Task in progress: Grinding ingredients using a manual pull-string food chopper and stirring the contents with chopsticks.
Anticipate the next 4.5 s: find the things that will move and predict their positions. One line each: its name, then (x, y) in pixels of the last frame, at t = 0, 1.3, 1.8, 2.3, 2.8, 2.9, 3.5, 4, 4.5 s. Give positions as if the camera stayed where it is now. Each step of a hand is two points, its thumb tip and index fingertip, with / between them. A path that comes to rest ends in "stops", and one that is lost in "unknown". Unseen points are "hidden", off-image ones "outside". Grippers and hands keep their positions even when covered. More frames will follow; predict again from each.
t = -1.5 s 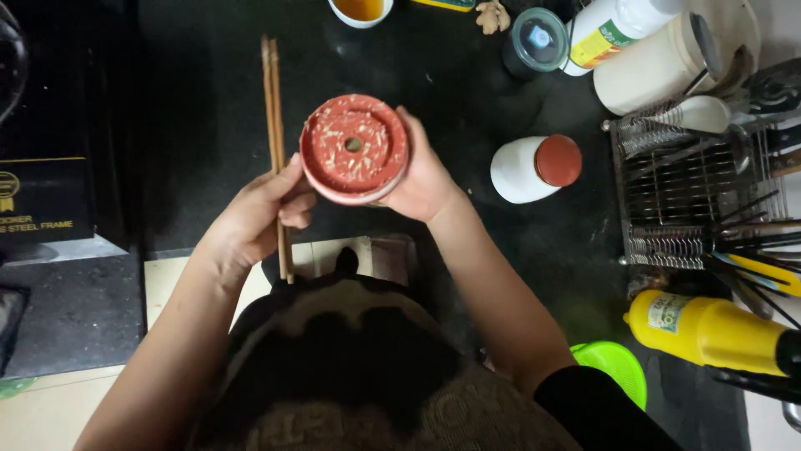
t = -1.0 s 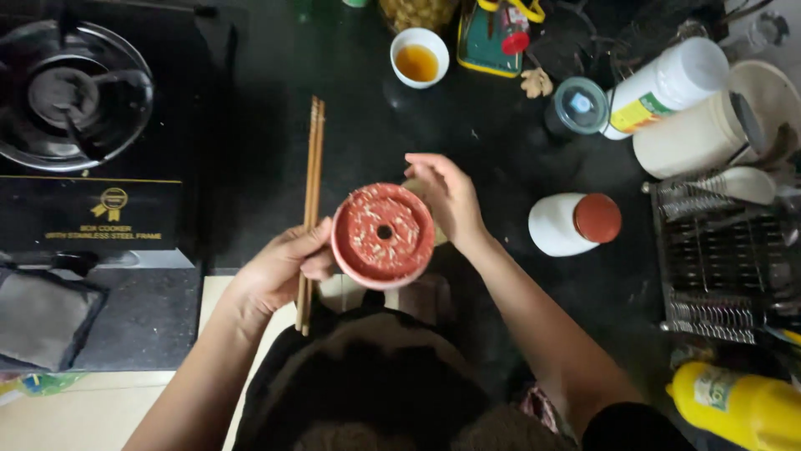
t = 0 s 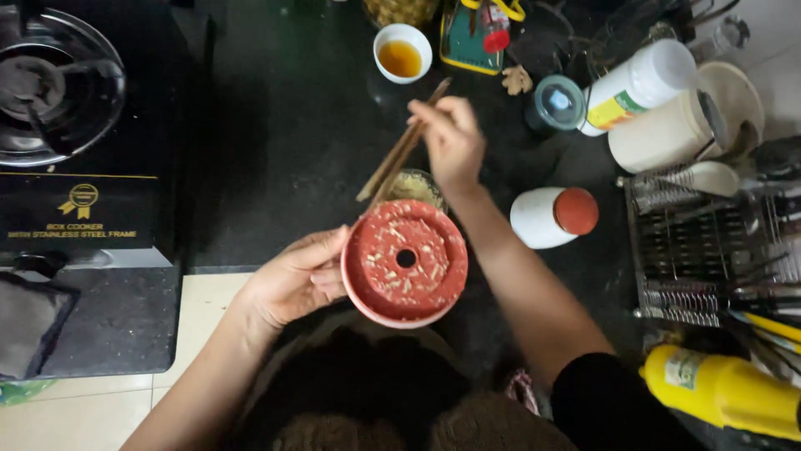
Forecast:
round red chopper lid: (405, 262) (286, 223) (286, 224) (288, 226) (295, 227) stops
pair of wooden chopsticks: (403, 148) (463, 199) (411, 196) (420, 187) (434, 172) (422, 170) (449, 181) (435, 191) (420, 181)
left hand: (343, 230)/(359, 243) (232, 223)/(244, 228) (233, 227)/(244, 225) (229, 227)/(242, 229) (241, 226)/(253, 227) (247, 225)/(259, 226) (243, 226)/(256, 228) (243, 228)/(250, 240) (240, 230)/(249, 247)
right hand: (432, 121)/(415, 105) (452, 186)/(440, 182) (401, 183)/(392, 184) (408, 177)/(405, 180) (424, 156)/(421, 157) (413, 156)/(410, 157) (443, 161)/(439, 165) (430, 177)/(425, 185) (412, 175)/(405, 183)

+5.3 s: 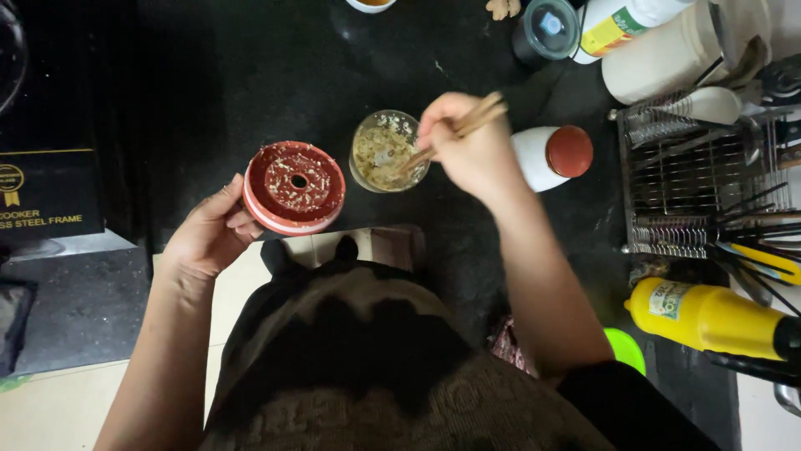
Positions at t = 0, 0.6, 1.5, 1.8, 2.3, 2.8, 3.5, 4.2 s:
round red chopper lid: (295, 187) (290, 186) (287, 187) (284, 183) (275, 179) (265, 170) (253, 173) (261, 182)
pair of wooden chopsticks: (453, 133) (425, 148) (452, 167) (468, 167) (461, 172) (392, 120) (435, 85) (415, 143)
left hand: (235, 176)/(243, 195) (230, 178)/(240, 188) (229, 180)/(242, 191) (225, 178)/(233, 194) (216, 180)/(228, 183) (209, 172)/(217, 175) (197, 177)/(203, 182) (206, 182)/(217, 184)
right hand: (434, 127)/(424, 135) (390, 150)/(388, 145) (470, 153)/(468, 144) (476, 152)/(474, 140) (477, 154)/(474, 143) (360, 124)/(349, 123) (421, 75)/(410, 78) (390, 139)/(378, 142)

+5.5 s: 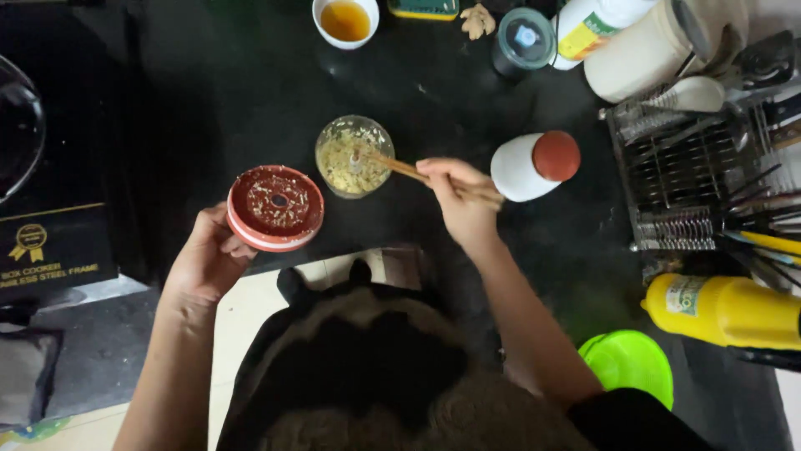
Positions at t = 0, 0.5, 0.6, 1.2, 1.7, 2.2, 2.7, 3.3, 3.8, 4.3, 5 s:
round red chopper lid: (277, 207) (346, 164) (402, 149) (427, 170) (424, 172) (437, 167) (390, 155) stops
pair of wooden chopsticks: (434, 179) (516, 216) (584, 222) (685, 255) (635, 248) (607, 197) (539, 131) (537, 141) (556, 144) (527, 95) (534, 94)
white chopper motor unit with red top: (533, 164) (533, 164) (533, 164) (533, 164) (589, 213) (503, 163) (421, 133) (374, 133) (363, 139) (381, 140) (387, 141)
left hand: (230, 211)/(239, 209) (305, 164)/(315, 166) (373, 180)/(365, 171) (396, 213)/(399, 211) (425, 215)/(386, 137) (459, 213)/(422, 128) (324, 200)/(274, 123) (318, 199)/(270, 124) (322, 199)/(273, 122) (328, 198)/(282, 123) (333, 198)/(288, 122)
right hand: (433, 169)/(427, 168) (534, 207)/(526, 200) (624, 220)/(616, 200) (697, 218)/(695, 200) (561, 209)/(618, 192) (516, 183)/(576, 141) (445, 149)/(487, 104) (453, 161)/(489, 91) (454, 136)/(508, 104) (470, 58)/(490, 72) (476, 55)/(492, 61)

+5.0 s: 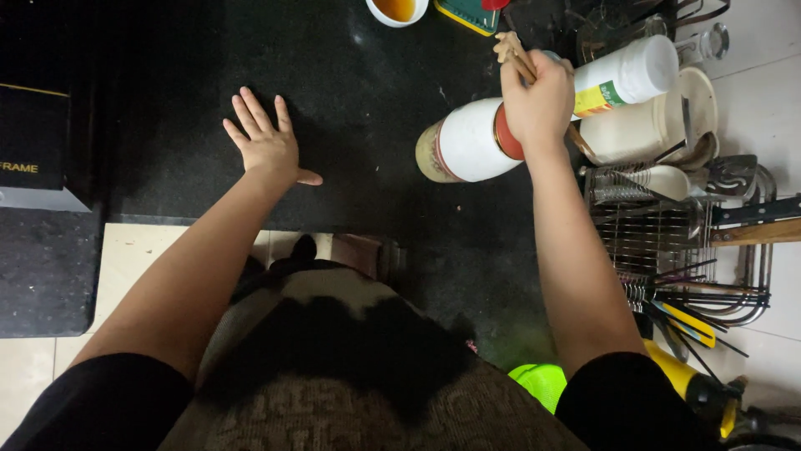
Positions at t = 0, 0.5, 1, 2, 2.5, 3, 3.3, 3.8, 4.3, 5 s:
pair of wooden chopsticks: (553, 108) (553, 97) (555, 94) (560, 89) (563, 88) (564, 81) (566, 86) (568, 86) (570, 86) (570, 93)
white chopper motor unit with red top: (483, 138) (484, 133) (487, 131) (490, 126) (491, 127) (492, 127) (494, 128) (497, 125) (500, 125) (501, 132)
right hand: (507, 61)/(517, 70) (508, 56)/(519, 69) (512, 52)/(520, 58) (517, 44)/(525, 53) (517, 45)/(526, 54) (525, 36)/(534, 50) (531, 38)/(534, 52) (531, 37)/(536, 49) (532, 37)/(539, 55) (530, 46)/(535, 56)

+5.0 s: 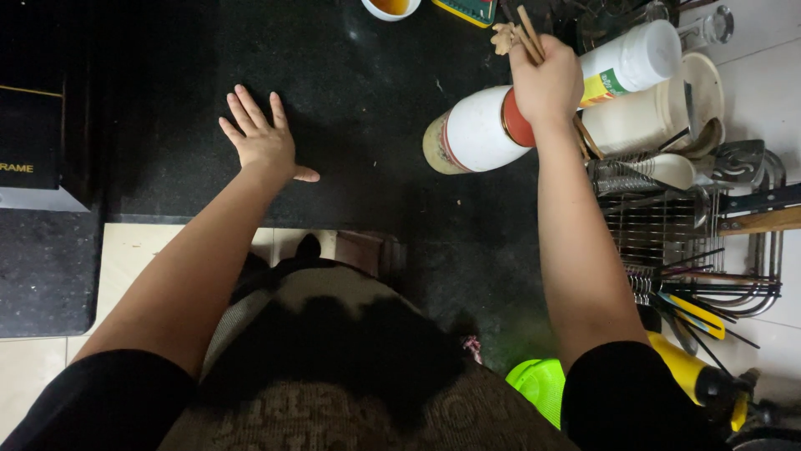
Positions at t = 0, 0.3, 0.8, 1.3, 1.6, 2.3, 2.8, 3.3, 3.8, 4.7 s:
left hand: (316, 178)/(270, 91) (317, 179)/(271, 91) (317, 178)/(272, 91) (315, 179)/(271, 89) (314, 178)/(268, 90) (311, 181)/(265, 93) (313, 181)/(268, 93) (313, 182)/(269, 94) (307, 182)/(262, 93) (300, 177)/(253, 85)
right hand: (517, 42)/(522, 52) (519, 45)/(523, 58) (520, 46)/(526, 56) (521, 46)/(527, 56) (519, 45)/(524, 50) (526, 40)/(528, 57) (526, 48)/(532, 68) (527, 51)/(532, 74) (523, 49)/(530, 70) (518, 42)/(521, 59)

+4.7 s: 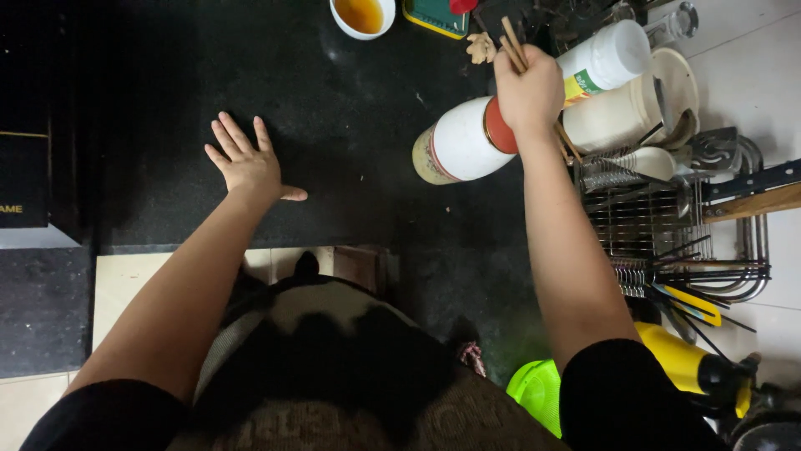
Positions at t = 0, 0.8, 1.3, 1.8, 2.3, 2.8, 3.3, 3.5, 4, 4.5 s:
round red chopper lid: (437, 155) (437, 155) (437, 155) (437, 155) (437, 155) (437, 155) (453, 152) (438, 160) (346, 184) (418, 169)
pair of wooden chopsticks: (539, 93) (544, 69) (551, 153) (591, 92) (697, 125) (768, 147) (525, 167) (498, 181) (409, 208) (449, 201)
clear chopper bowl with minced ingredients: (428, 158) (428, 158) (428, 158) (428, 158) (428, 158) (428, 158) (436, 167) (421, 178) (338, 203) (349, 178)
white chopper motor unit with red top: (477, 137) (472, 125) (485, 126) (564, 89) (746, 34) (748, 80) stops
left hand: (305, 198)/(254, 116) (288, 194)/(237, 113) (288, 190)/(238, 105) (285, 194)/(235, 106) (287, 195)/(242, 105) (280, 203)/(233, 112) (298, 218)/(243, 138) (294, 227)/(239, 146) (356, 233)/(328, 159) (328, 236)/(295, 154)
right hand: (502, 50)/(509, 66) (524, 58)/(530, 67) (482, 138)/(522, 95) (541, 100)/(565, 65) (733, 10)/(756, 9) (714, 66)/(751, 59) (445, 173)/(493, 120) (423, 185)/(474, 133) (321, 215)/(390, 156) (452, 155)/(417, 140)

